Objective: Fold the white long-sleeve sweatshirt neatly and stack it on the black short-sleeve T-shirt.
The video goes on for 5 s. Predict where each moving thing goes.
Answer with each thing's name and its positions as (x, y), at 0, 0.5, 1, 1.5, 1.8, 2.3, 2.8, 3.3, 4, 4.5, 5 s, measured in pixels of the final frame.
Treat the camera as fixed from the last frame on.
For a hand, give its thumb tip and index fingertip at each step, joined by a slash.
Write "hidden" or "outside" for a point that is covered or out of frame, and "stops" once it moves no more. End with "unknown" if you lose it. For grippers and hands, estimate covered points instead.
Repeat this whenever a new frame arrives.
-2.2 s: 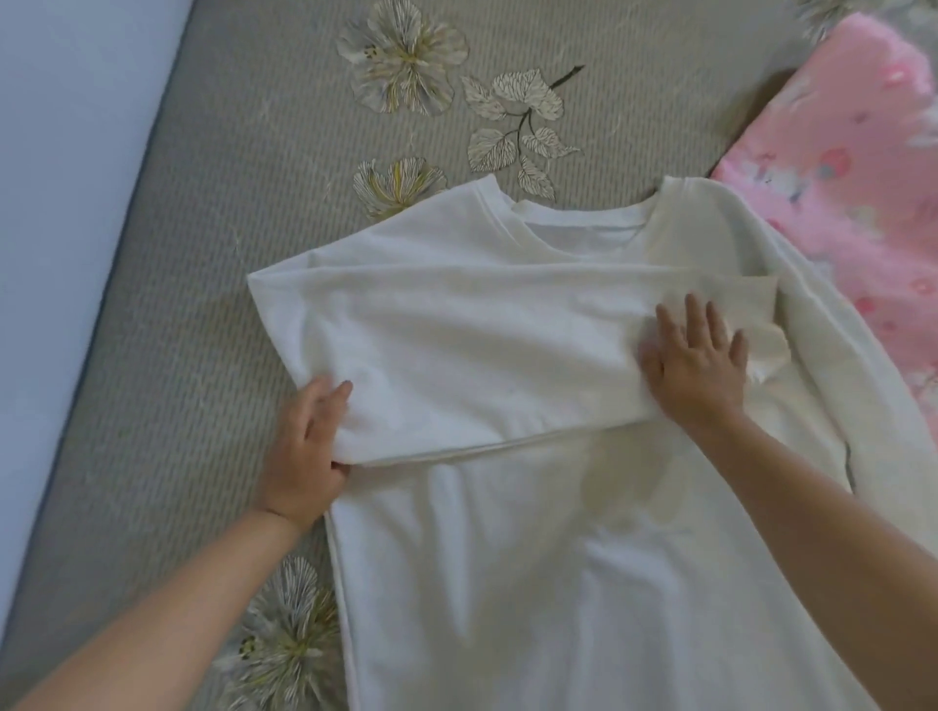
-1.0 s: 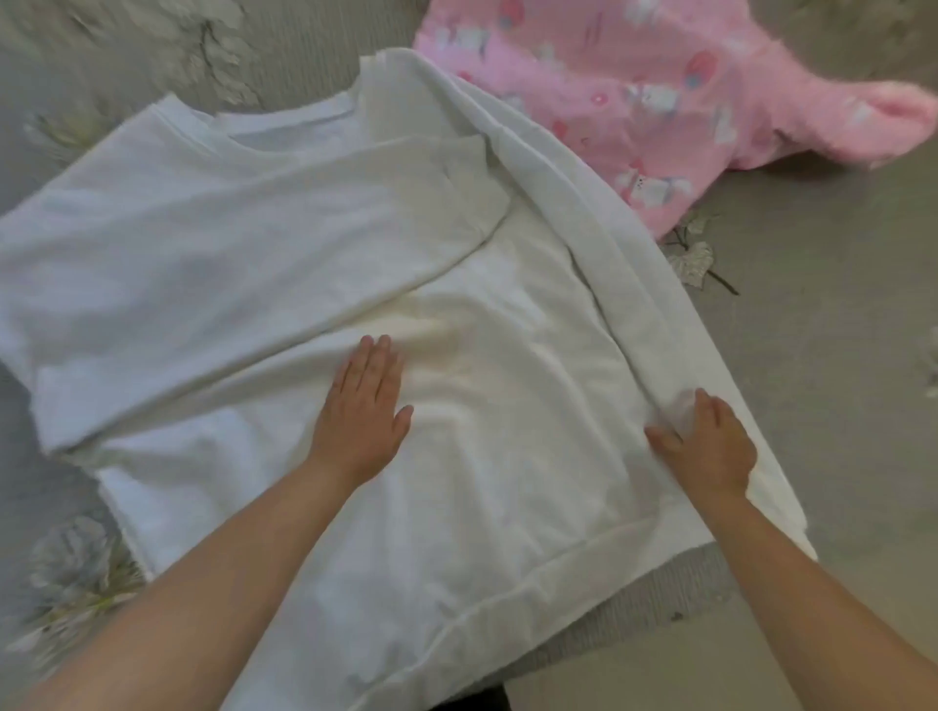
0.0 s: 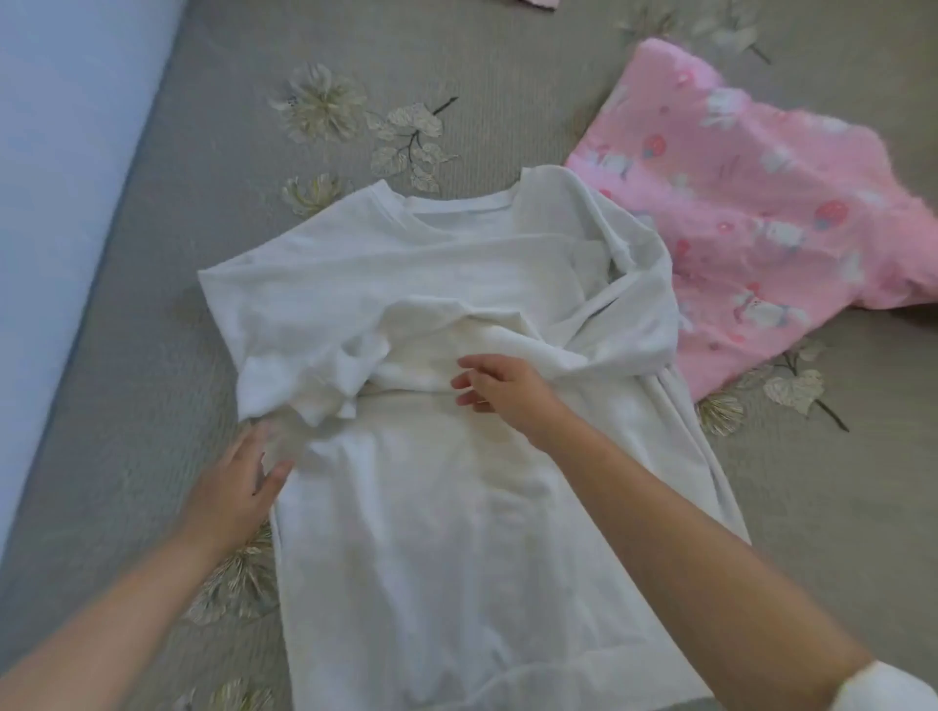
white long-sleeve sweatshirt: (469, 432) (452, 392) (442, 371) (445, 364) (444, 366) (458, 396) (464, 380) (482, 388) (466, 390) (465, 405) (469, 396)
left hand: (285, 464)/(270, 423) (344, 322)/(327, 302) (260, 305)/(253, 321) (327, 290)/(326, 295) (402, 318)/(388, 296) (446, 290)/(423, 282) (446, 285)/(418, 269) (334, 336)/(306, 312) (279, 358)/(245, 333) (460, 357)/(441, 345) (457, 352)/(438, 338)
right hand: (475, 379)/(458, 363) (620, 300)/(610, 292) (584, 192)/(614, 212) (644, 187)/(625, 179) (633, 194)/(619, 198) (666, 199)/(664, 197) (651, 308)/(650, 341) (643, 337)/(662, 316) (524, 364)/(535, 324) (670, 273)/(664, 283) (670, 228)/(675, 198)

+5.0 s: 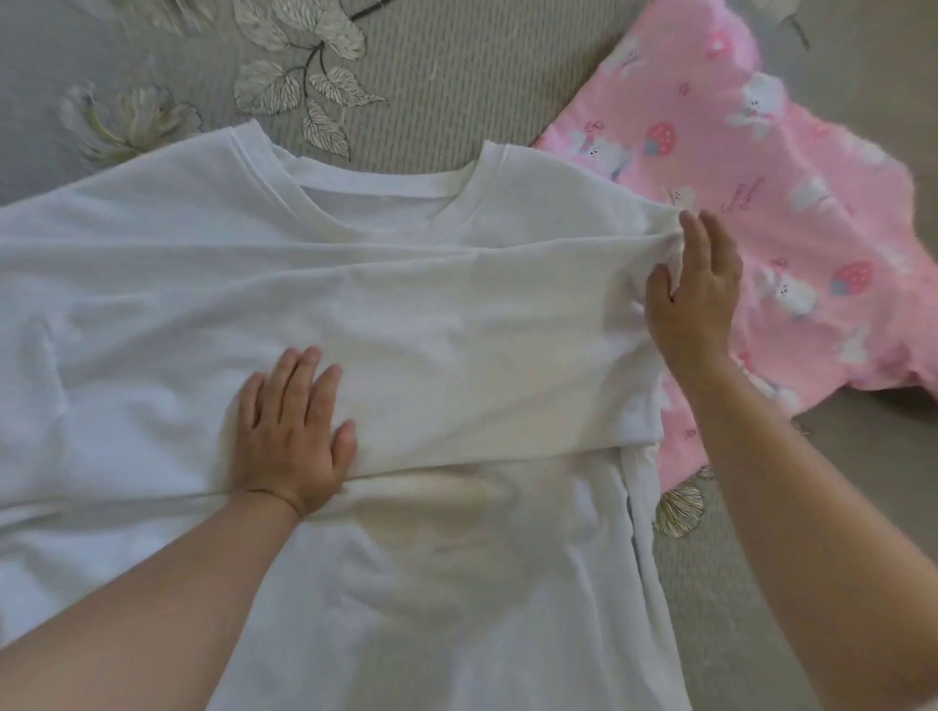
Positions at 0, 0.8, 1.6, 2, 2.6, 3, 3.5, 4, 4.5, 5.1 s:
white long-sleeve sweatshirt: (366, 462) (373, 460) (369, 564) (366, 649) outside outside outside (365, 617) (377, 598) (530, 612)
left hand: (348, 417)/(325, 381) (347, 416)/(328, 372) outside outside outside outside outside (119, 470)/(125, 397) (287, 546)/(262, 489) (652, 483)/(720, 472)
right hand: (667, 269)/(681, 226) (583, 279)/(592, 246) outside outside outside outside outside/(735, 685) (575, 412)/(582, 351) (521, 456)/(535, 409) (637, 598)/(662, 584)

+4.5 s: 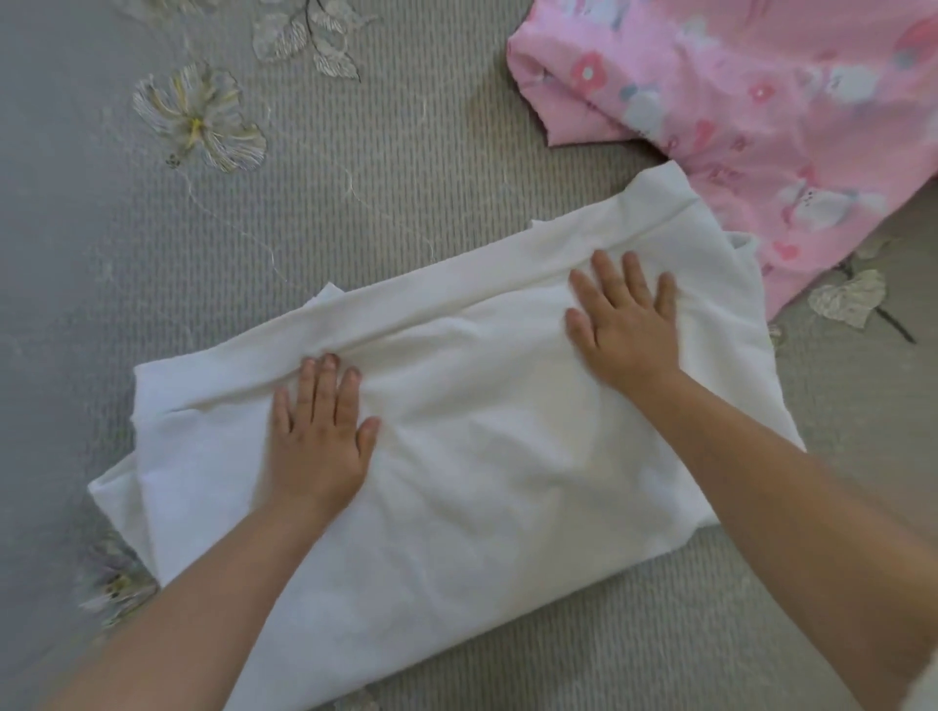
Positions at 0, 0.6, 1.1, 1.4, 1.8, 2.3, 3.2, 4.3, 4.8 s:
white long-sleeve sweatshirt: (462, 454) (605, 443) (628, 488) (422, 559) (299, 513) (238, 526) (339, 468) hidden hidden
left hand: (376, 418)/(348, 383) (707, 301)/(783, 276) (711, 323)/(687, 341) (374, 386)/(387, 409) (101, 463)/(134, 465) (70, 443)/(92, 443) (176, 512)/(219, 501) unknown
right hand: (568, 307)/(575, 269) (719, 430)/(747, 419) (787, 523)/(788, 534) (500, 689)/(494, 682) outside outside (264, 690)/(304, 595) unknown

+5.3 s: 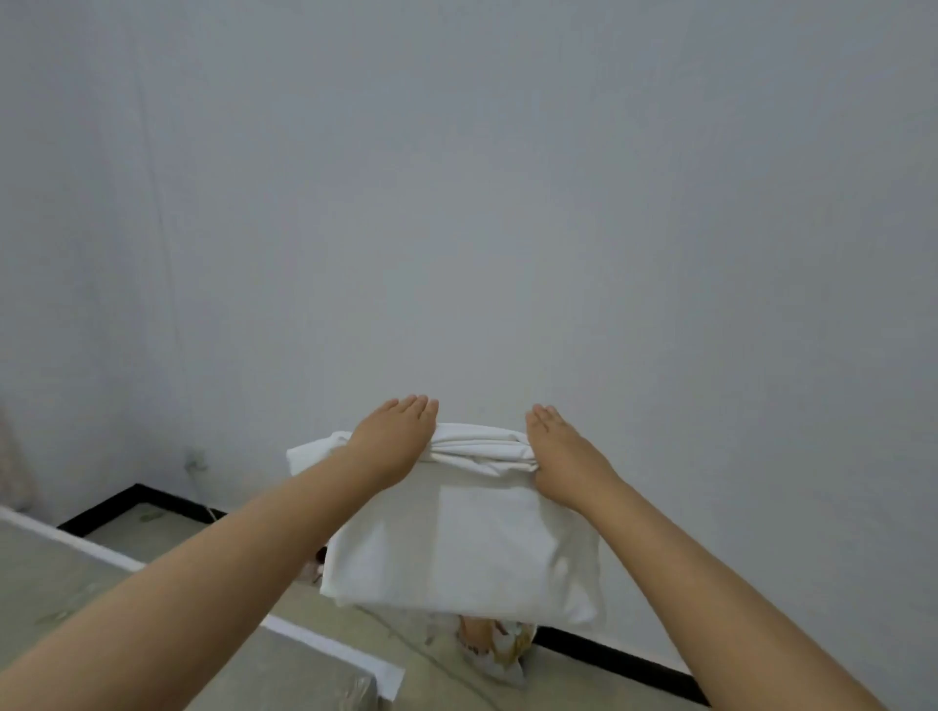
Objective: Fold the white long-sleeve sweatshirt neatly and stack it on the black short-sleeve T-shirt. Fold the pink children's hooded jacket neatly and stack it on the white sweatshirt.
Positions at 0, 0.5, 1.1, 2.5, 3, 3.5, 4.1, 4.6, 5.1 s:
white long-sleeve sweatshirt: (462, 528) (386, 413) (244, 407) outside outside outside stops
left hand: (416, 419)/(439, 382) (359, 356)/(361, 335) (211, 348)/(207, 331) outside outside outside outside outside outside
right hand: (538, 452)/(526, 397) (431, 366)/(417, 339) (279, 341)/(258, 324) outside outside outside outside outside outside

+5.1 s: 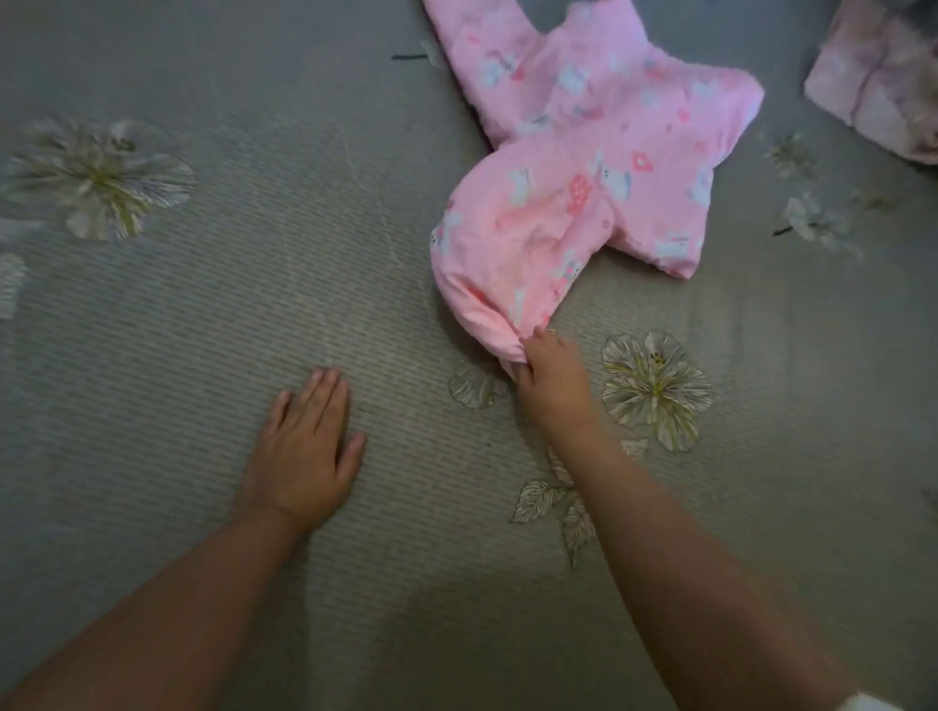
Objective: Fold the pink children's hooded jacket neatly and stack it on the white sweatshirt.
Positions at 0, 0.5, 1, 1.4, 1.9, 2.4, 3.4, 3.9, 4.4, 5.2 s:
pink children's hooded jacket: (594, 161) (523, 404) (485, 585) (468, 571) (475, 556) (555, 444) (369, 510) (360, 478) (376, 570) (391, 597)
left hand: (361, 433)/(329, 407) outside/(451, 671) outside/(558, 696) outside outside unknown
right hand: (512, 350)/(515, 351) outside outside outside outside unknown

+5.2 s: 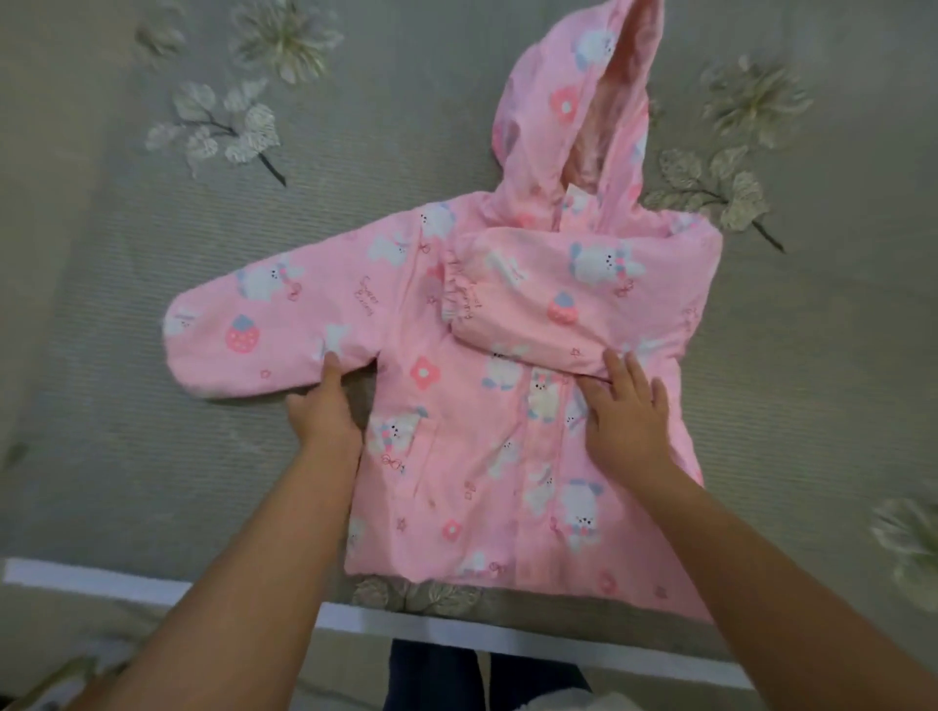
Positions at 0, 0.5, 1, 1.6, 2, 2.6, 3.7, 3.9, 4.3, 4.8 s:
pink children's hooded jacket: (535, 381) (567, 365) (563, 359) (555, 304) (558, 367) (565, 396) (538, 412) (535, 409) (532, 402) (617, 380)
left hand: (332, 356)/(329, 369) (521, 362)/(533, 297) (481, 286)/(472, 238) (479, 289)/(446, 223) (485, 177)/(463, 149) (506, 420)/(519, 394) (467, 510)/(500, 435) (462, 532)/(494, 428) (509, 499)/(490, 423) (548, 413)/(541, 370)
right hand: (597, 409)/(581, 367) (684, 404)/(656, 383) (706, 275)/(679, 268) (626, 171)/(601, 122) (664, 343)/(643, 271) (572, 271)/(590, 192) (594, 486)/(563, 432) (591, 469)/(566, 425) (587, 439)/(572, 411) (672, 427)/(660, 388)

